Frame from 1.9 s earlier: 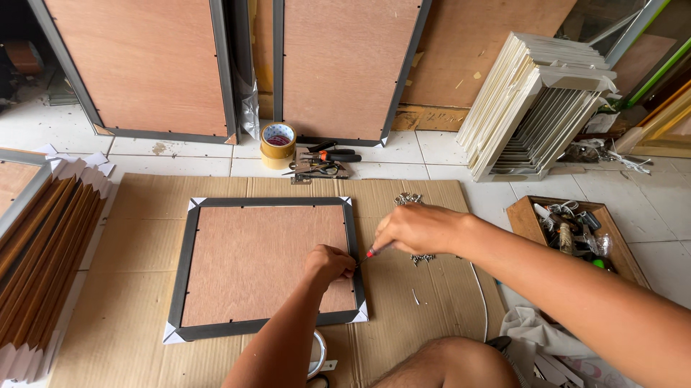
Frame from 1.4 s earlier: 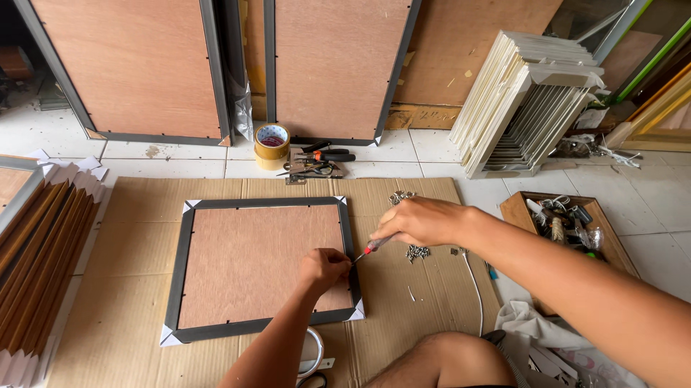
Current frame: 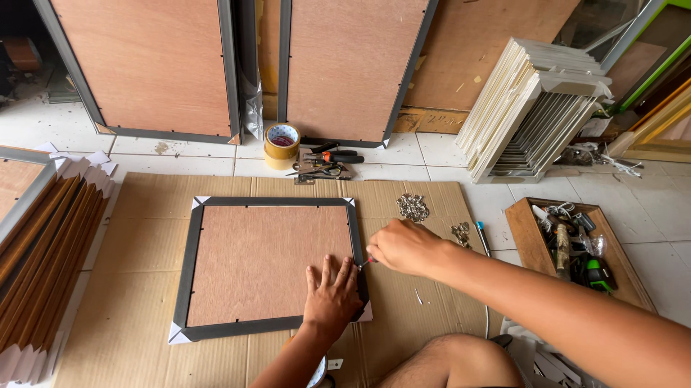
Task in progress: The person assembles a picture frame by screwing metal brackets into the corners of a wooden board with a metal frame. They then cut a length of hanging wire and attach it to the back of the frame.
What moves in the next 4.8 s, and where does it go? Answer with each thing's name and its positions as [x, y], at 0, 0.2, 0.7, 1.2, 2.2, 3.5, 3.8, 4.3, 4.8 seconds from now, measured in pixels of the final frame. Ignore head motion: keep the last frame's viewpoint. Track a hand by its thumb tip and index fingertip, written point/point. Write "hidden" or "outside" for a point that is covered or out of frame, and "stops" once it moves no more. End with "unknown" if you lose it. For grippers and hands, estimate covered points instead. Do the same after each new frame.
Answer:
red-collared screwdriver: [369, 260] [376, 256] [382, 261] [380, 264] [386, 259] [383, 266] [391, 266] [390, 263] [385, 261]
left hand: [362, 301]/[355, 266] [360, 302]/[360, 270] [362, 303]/[361, 271] [361, 307]/[364, 270] [363, 306]/[363, 271] [370, 315]/[363, 273] stops
right hand: [372, 244]/[392, 259] [380, 250]/[394, 237] [393, 251]/[391, 255] [401, 270]/[383, 254] [424, 262]/[392, 255] [397, 273]/[379, 260] [395, 277]/[404, 246] [404, 255]/[401, 259] [401, 262]/[384, 245]

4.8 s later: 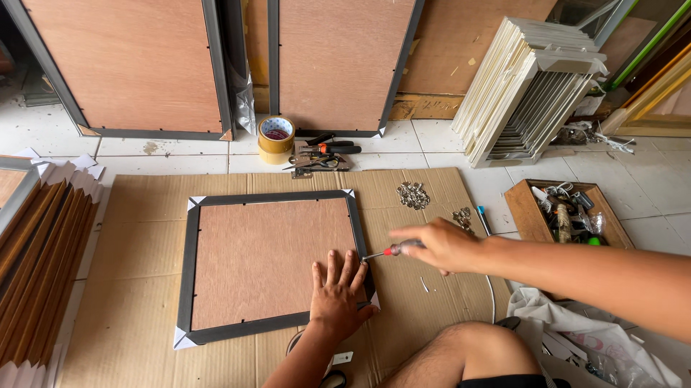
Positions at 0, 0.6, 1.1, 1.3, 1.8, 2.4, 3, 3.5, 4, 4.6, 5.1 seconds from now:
left hand: [378, 308]/[365, 263] [380, 311]/[366, 264] [379, 310]/[364, 262] [379, 325]/[366, 264] [382, 326]/[366, 262] [378, 329]/[362, 262] stops
right hand: [406, 251]/[388, 235] [423, 256]/[389, 251] [423, 247]/[398, 254] [428, 246]/[395, 260] [414, 277]/[404, 246] [400, 239]/[400, 250] [400, 241]/[392, 250] [400, 256]/[385, 252] [419, 251]/[388, 257] [426, 270]/[399, 253] [409, 238]/[413, 241]

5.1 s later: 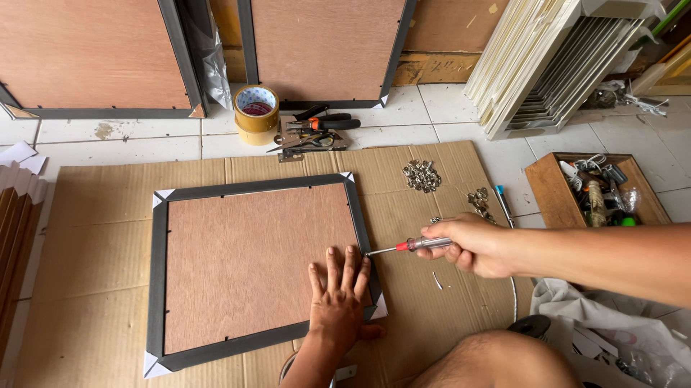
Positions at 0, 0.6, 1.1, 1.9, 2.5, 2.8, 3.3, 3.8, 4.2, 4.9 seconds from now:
red-collared screwdriver: [405, 246] [399, 249] [400, 249] [398, 250] [394, 245] [396, 248] [393, 254] [398, 253] [395, 247] [389, 247]
right hand: [423, 232]/[427, 236] [420, 244]/[410, 239] [432, 256]/[400, 252] [414, 249]/[407, 246] [412, 252]/[391, 240] [404, 247]/[412, 236] [408, 253]/[395, 251] [432, 254]/[419, 259] [415, 254]/[400, 237] [419, 252]/[395, 246]

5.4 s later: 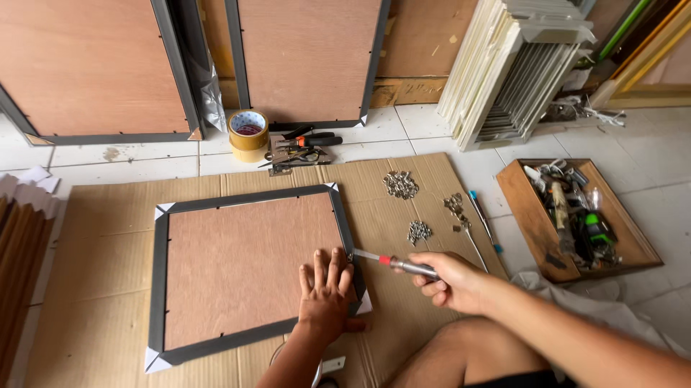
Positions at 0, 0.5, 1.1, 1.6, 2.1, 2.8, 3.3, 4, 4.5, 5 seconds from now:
red-collared screwdriver: [390, 262] [505, 205] [448, 220] [452, 218] [444, 224] [464, 198] [467, 195] [401, 221] [342, 262] [386, 250]
small dark picture frame with plywood back: [257, 269] [257, 269] [257, 269] [257, 269] [257, 269] [257, 269] [257, 269] [257, 269] [257, 269] [280, 270]
left hand: [367, 330]/[349, 265] [401, 300]/[393, 304] [409, 240]/[419, 237] [411, 243]/[412, 238] [408, 249]/[410, 237] [396, 222]/[398, 225] [398, 196]/[395, 201] [365, 239]/[359, 244] [148, 308]/[149, 322] [204, 312]/[200, 316]
right hand: [411, 257]/[396, 270] [478, 204]/[476, 213] [445, 235]/[440, 230] [449, 233]/[444, 228] [437, 239]/[437, 231] [451, 206]/[447, 205] [445, 193]/[442, 185] [382, 234]/[377, 234] [333, 275]/[345, 270] [372, 262]/[379, 267]

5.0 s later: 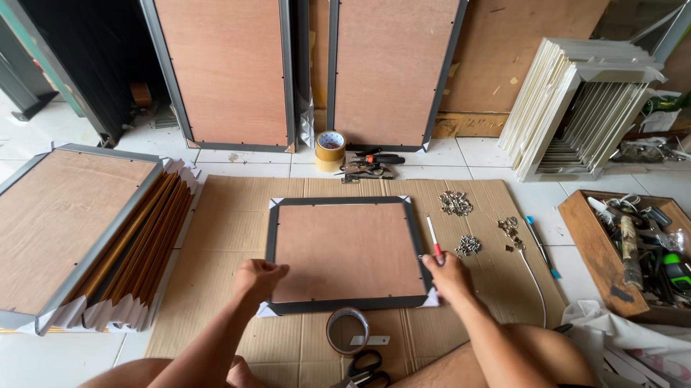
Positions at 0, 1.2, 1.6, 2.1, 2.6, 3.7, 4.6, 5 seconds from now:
red-collared screwdriver: [437, 250] [358, 266] [338, 296] [370, 270] [362, 256] [355, 259] [354, 277] [360, 332]
small dark picture frame with plywood back: [345, 252] [367, 253] stops
brown tape roll: [348, 330] [348, 330] [324, 341] [294, 370] stops
black-handled scissors: [364, 373] [364, 373] [364, 373] [364, 373] [364, 373] [364, 373] [364, 373] [351, 386]
left hand: [286, 272]/[282, 276] [330, 272]/[321, 270] [300, 229]/[292, 239] [329, 284]/[334, 277] [344, 275]/[337, 268] [337, 271]/[337, 268] [326, 291]/[332, 288] [291, 346]/[301, 339]
right hand: [424, 258]/[430, 266] [346, 292]/[355, 284] [328, 332]/[336, 326] [359, 285]/[354, 283] [347, 264]/[347, 265] [340, 271]/[339, 266] [340, 301]/[352, 295] [365, 365]/[360, 333]

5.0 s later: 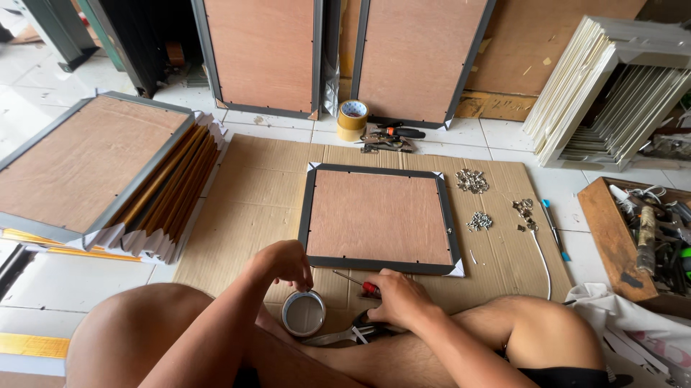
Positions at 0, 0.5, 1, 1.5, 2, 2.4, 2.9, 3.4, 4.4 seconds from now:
red-collared screwdriver: [367, 288] [366, 288] [380, 257] [286, 228] [366, 235] [395, 222] [373, 217] [374, 216] [381, 213]
brown tape roll: [303, 314] [309, 309] [243, 197] [220, 192] [225, 211] stops
black-handled scissors: [354, 333] [356, 328] [353, 295] [255, 222] [261, 209] stops
left hand: [302, 293]/[311, 288] [305, 301]/[309, 299] [224, 201]/[234, 197] [209, 205]/[211, 199] [282, 218]/[294, 210] [312, 236]/[326, 238] [351, 222]/[352, 218] [349, 213]/[350, 210] [347, 223]/[339, 209]
right hand: [369, 317]/[367, 290] [374, 314]/[379, 296] [372, 278]/[374, 273] [267, 227]/[268, 236] [357, 247]/[353, 244] [379, 227]/[378, 226] [354, 222]/[354, 224] [356, 220]/[354, 218] [359, 219]/[364, 208]

